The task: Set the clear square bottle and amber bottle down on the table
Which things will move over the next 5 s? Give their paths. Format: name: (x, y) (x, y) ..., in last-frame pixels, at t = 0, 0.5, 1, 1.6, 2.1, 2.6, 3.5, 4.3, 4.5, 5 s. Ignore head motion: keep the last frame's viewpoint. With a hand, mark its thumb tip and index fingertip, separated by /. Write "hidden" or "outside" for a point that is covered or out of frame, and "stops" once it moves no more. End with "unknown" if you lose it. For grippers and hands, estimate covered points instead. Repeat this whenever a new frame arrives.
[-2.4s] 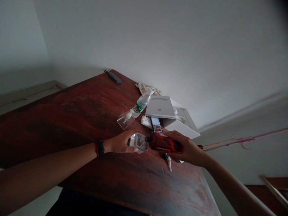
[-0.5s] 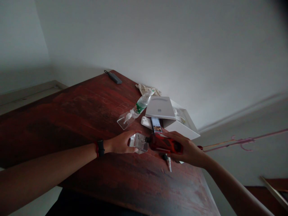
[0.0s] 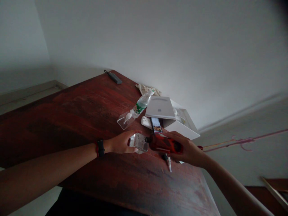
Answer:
amber bottle: (165, 143) (164, 145) (163, 147) (162, 143) (164, 146) (162, 146) (162, 149) (161, 149) (158, 148) (159, 147)
left hand: (138, 152)/(146, 137) (138, 151)/(144, 135) (138, 152)/(143, 134) (137, 152)/(140, 134) (137, 152)/(142, 135) stops

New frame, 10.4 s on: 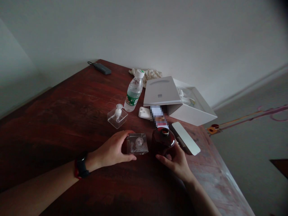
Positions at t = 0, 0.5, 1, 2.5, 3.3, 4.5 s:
clear square bottle: (137, 144) (137, 144) (135, 138) (133, 132) stops
amber bottle: (163, 142) (163, 141) (162, 141) hidden (159, 134) (157, 134)
left hand: (135, 159)/(136, 135) (133, 159)/(136, 136) (133, 152)/(134, 126) (131, 143)/(130, 119) (131, 140)/(129, 117) (132, 141)/(130, 120)

